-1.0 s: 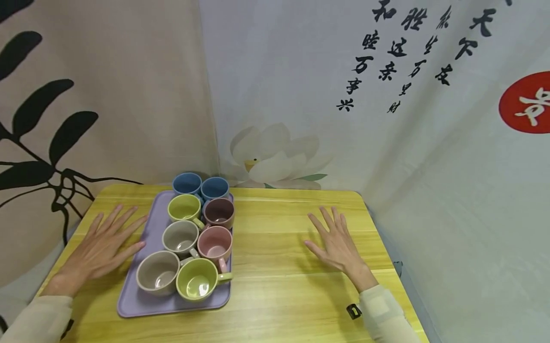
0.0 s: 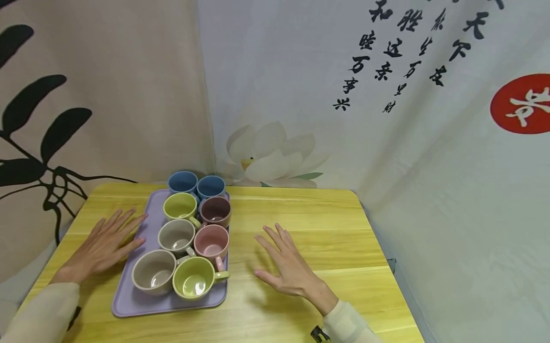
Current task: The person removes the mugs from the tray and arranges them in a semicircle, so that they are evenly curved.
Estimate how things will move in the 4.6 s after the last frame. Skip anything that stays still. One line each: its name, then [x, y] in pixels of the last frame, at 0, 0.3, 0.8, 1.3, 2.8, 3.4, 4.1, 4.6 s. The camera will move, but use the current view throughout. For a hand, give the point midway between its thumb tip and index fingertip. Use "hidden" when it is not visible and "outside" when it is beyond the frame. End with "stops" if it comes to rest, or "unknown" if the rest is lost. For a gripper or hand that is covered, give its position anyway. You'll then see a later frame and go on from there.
yellow-green mug: [194, 279] [194, 279] [194, 279] [194, 279] [194, 280] [196, 283] [220, 286] [259, 263]
right hand: [250, 253] [240, 261] [228, 272] [223, 277] [217, 286] [220, 288] [244, 288] [276, 273]

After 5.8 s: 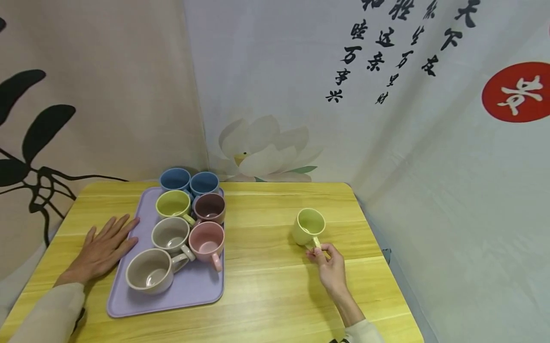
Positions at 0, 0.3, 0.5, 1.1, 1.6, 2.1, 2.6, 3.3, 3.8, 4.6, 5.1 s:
yellow-green mug: [308, 228] [327, 227] [339, 228] [363, 234] [368, 237] stops
right hand: [309, 250] [320, 249] [328, 248] [343, 249] [346, 250] [347, 249] [346, 248] [352, 246] [310, 239] [247, 252] [222, 263]

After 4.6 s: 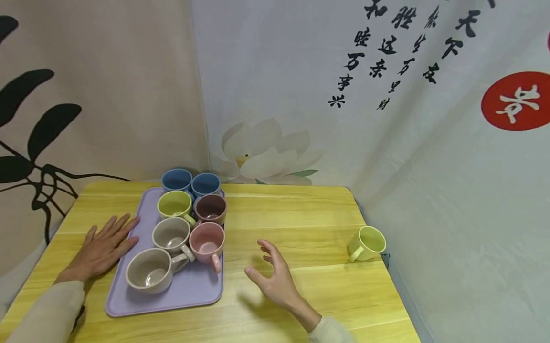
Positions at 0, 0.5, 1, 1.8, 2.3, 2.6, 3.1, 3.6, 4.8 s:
pink mug: [207, 242] [207, 242] [207, 242] [207, 242] [208, 243] [208, 244] [209, 245] [217, 244] [253, 232]
right hand: [248, 253] [222, 264] [212, 267] [210, 269] [211, 269] [212, 269] [215, 271] [222, 270] [253, 259]

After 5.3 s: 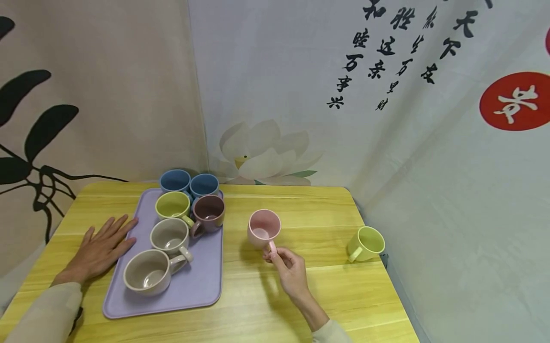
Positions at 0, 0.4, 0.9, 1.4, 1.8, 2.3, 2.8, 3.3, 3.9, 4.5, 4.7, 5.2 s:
pink mug: [264, 229] [281, 226] [300, 222] [316, 219] [326, 218] [338, 217] [347, 218] stops
right hand: [263, 254] [277, 249] [293, 242] [307, 237] [315, 234] [323, 230] [329, 229] [333, 228] [334, 228] [337, 227] [336, 228] [333, 229]

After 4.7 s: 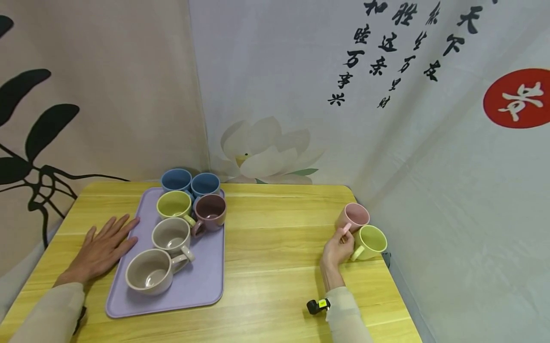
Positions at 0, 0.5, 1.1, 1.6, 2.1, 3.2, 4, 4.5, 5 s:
right hand: [337, 227] [334, 228] [336, 231] [312, 231] [265, 235] [203, 239] [189, 236] [188, 236] [193, 239]

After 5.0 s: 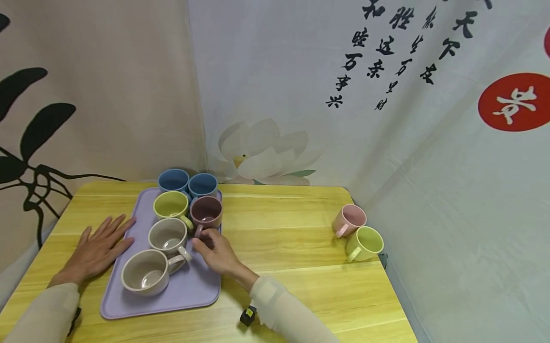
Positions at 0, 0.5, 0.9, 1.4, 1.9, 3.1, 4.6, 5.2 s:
dark mauve mug: [206, 212] [205, 216] [207, 216] [207, 218] [210, 218] [274, 222] [314, 213] [324, 209]
right hand: [190, 239] [200, 240] [205, 240] [208, 241] [214, 242] [273, 244] [306, 230] [312, 224]

